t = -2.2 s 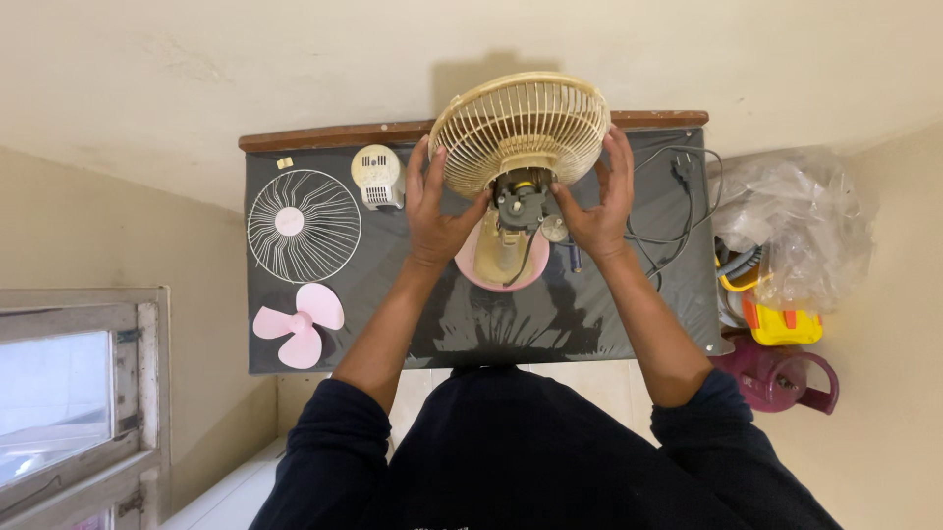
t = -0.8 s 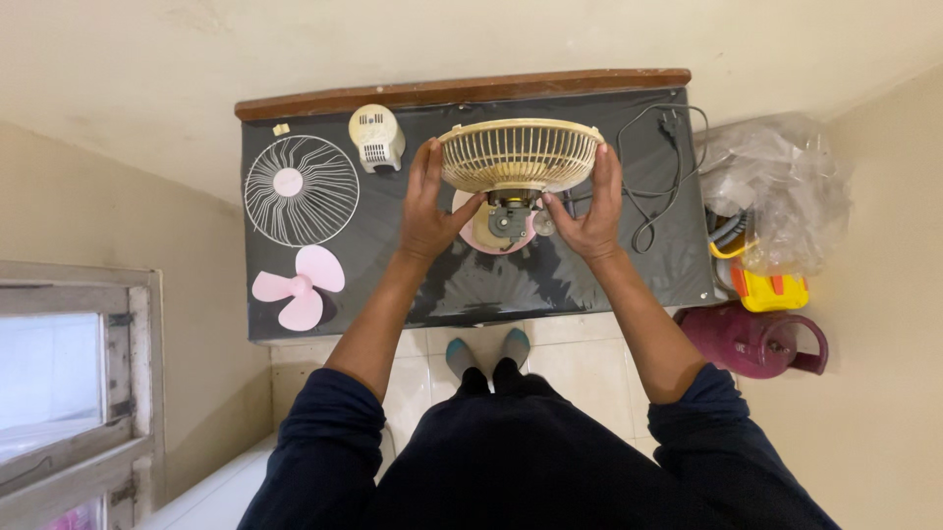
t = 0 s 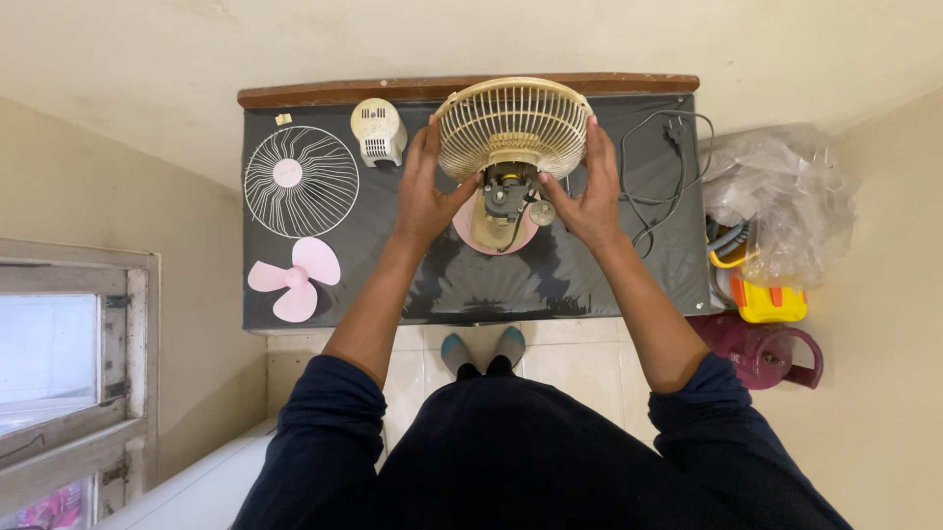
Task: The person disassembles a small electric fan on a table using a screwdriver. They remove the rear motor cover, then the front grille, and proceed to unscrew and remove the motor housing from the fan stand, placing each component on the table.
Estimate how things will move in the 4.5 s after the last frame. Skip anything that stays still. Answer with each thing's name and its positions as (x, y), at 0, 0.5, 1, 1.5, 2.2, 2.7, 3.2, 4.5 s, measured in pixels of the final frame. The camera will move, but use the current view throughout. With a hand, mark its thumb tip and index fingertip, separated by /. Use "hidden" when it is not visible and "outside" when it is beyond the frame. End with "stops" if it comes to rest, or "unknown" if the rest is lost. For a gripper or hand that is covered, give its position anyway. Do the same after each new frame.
left hand: (481, 177)/(429, 113) (478, 179)/(427, 118) (477, 174)/(424, 113) (478, 172)/(425, 111) (471, 189)/(417, 137) (468, 237)/(432, 195) (480, 244)/(467, 210) (483, 254)/(466, 224)
right hand: (542, 175)/(594, 114) (541, 176)/(592, 115) (539, 170)/(588, 111) (542, 169)/(591, 108) (560, 176)/(605, 128) (567, 223)/(582, 189) (518, 241)/(527, 207) (549, 242)/(561, 212)

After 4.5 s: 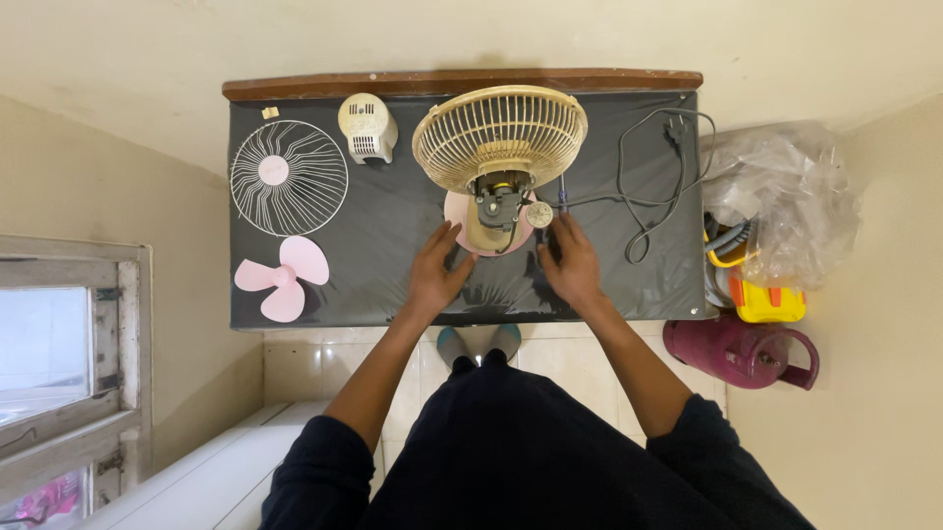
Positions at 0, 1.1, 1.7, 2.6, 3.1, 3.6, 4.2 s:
blue-handled screwdriver: (563, 193) (562, 202) (574, 235) (578, 242) (597, 240) (583, 220) (563, 220)
left hand: (474, 258)/(457, 226) (504, 224)/(479, 183) (503, 224)/(481, 189) (502, 226)/(482, 189) (499, 230)/(482, 194) (493, 229)/(481, 195) (492, 228)/(480, 194)
right hand: (541, 246)/(554, 215) (566, 219)/(571, 204) (584, 253)/(594, 246) (585, 260)/(577, 248) (594, 252)/(602, 233) (597, 220)/(599, 211) (570, 216)/(573, 210)

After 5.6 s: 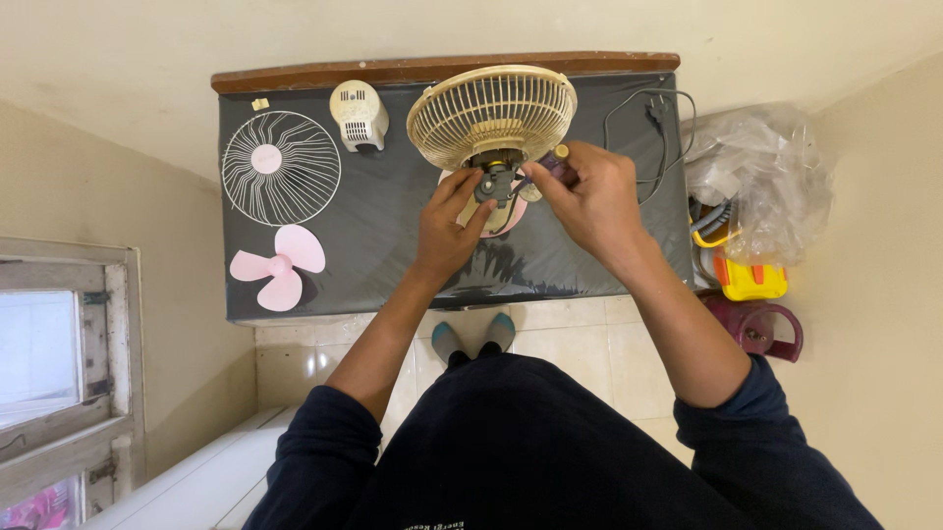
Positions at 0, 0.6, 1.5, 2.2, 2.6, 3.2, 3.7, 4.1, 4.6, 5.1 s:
blue-handled screwdriver: (542, 168) (531, 161) (527, 166) (528, 167) (525, 176) (521, 184) (528, 173) (522, 180) stops
right hand: (528, 170)/(553, 173) (525, 162)/(534, 156) (510, 172)/(535, 164) (524, 173)/(537, 150) (526, 170)/(544, 155) (523, 173)/(538, 163) (515, 182)/(536, 163) (530, 177)/(527, 163) (533, 175)/(529, 162) (537, 173)/(538, 172)

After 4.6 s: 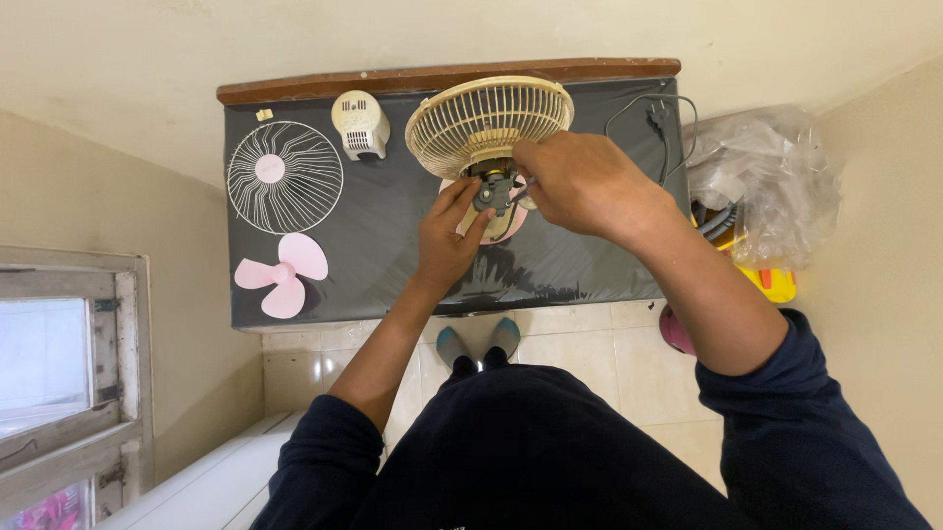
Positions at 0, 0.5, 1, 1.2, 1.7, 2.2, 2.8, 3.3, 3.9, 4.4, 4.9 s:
blue-handled screwdriver: (523, 191) (513, 177) (506, 159) (507, 152) (542, 128) (590, 229) (535, 259) (537, 259) (524, 263) stops
right hand: (533, 183)/(529, 169) (538, 180)/(539, 180) (538, 184)/(542, 183) (545, 182)/(542, 182) (566, 182)/(560, 168) (588, 250)/(585, 239) (541, 263)/(536, 256) (541, 267)/(534, 257) (546, 254)/(548, 240) (531, 208)/(535, 197) (507, 208)/(514, 200)

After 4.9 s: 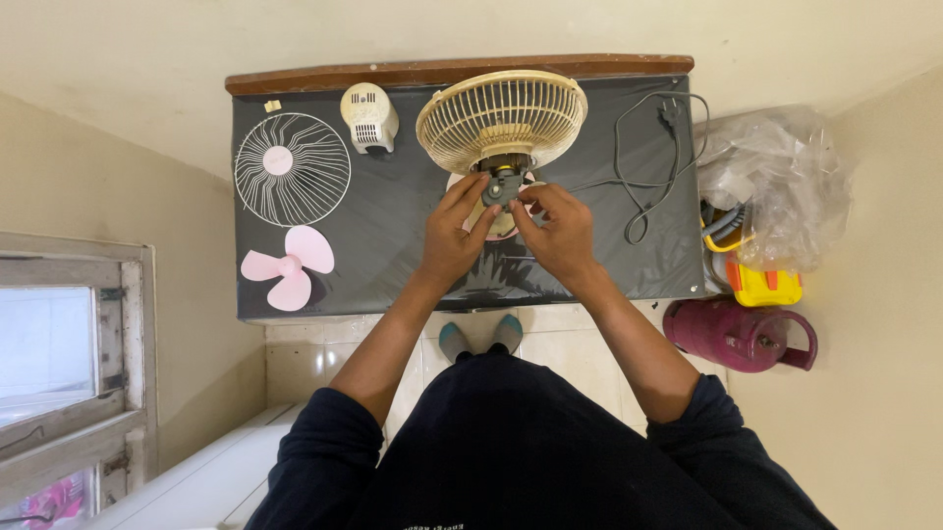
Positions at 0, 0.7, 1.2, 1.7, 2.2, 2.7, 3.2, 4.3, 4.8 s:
small metal screw: (516, 197) (515, 197) (514, 196) (514, 196) (515, 196) (517, 194) (526, 194) (511, 211) (485, 230)
left hand: (498, 208)/(488, 177) (498, 208)/(489, 175) (497, 208)/(487, 175) (497, 208)/(489, 175) (497, 207)/(486, 174) (497, 209)/(487, 175) (494, 212)/(478, 179) (506, 222)/(507, 212) (479, 239)/(479, 229)
right hand: (512, 204)/(519, 195) (511, 205)/(521, 195) (518, 203)/(513, 191) (512, 201)/(518, 196) (510, 204)/(519, 191) (520, 200)/(519, 193) (536, 199)/(529, 191) (522, 217)/(515, 209) (495, 230)/(491, 227)

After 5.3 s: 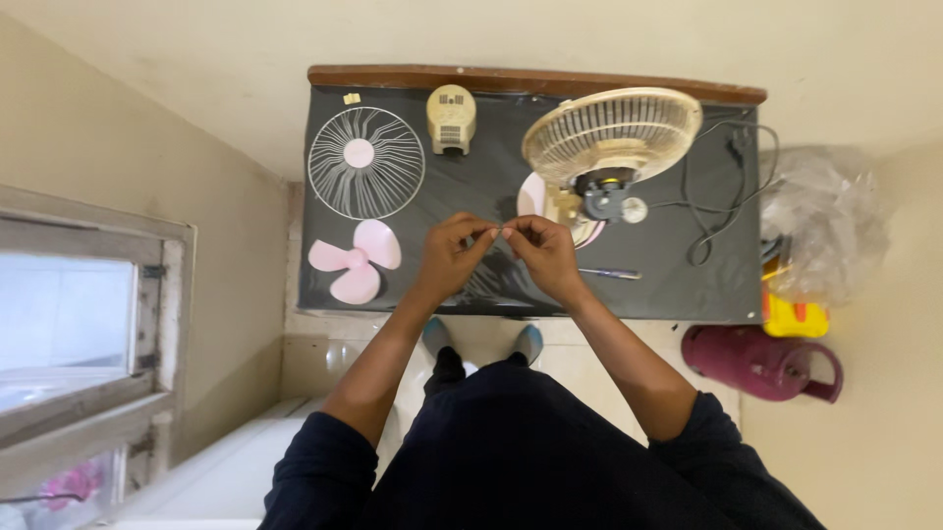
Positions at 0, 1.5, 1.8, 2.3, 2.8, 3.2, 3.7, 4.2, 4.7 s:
small metal screw: (501, 228) (448, 160) (446, 161) (448, 160) (449, 161) (449, 161) hidden hidden hidden
left hand: (493, 234)/(495, 226) (443, 163)/(446, 163) (442, 164)/(445, 163) (443, 165)/(445, 162) (443, 170)/(441, 158) (448, 197)/(441, 178) (463, 240)/(460, 216) (519, 264)/(517, 236) (574, 252)/(563, 222)
right hand: (507, 232)/(504, 232) (452, 167)/(452, 166) (450, 168)/(451, 163) (452, 166)/(452, 161) (458, 170)/(461, 160) (466, 188)/(471, 173) (502, 238)/(508, 220) (575, 268)/(586, 251) (614, 255)/(633, 230)

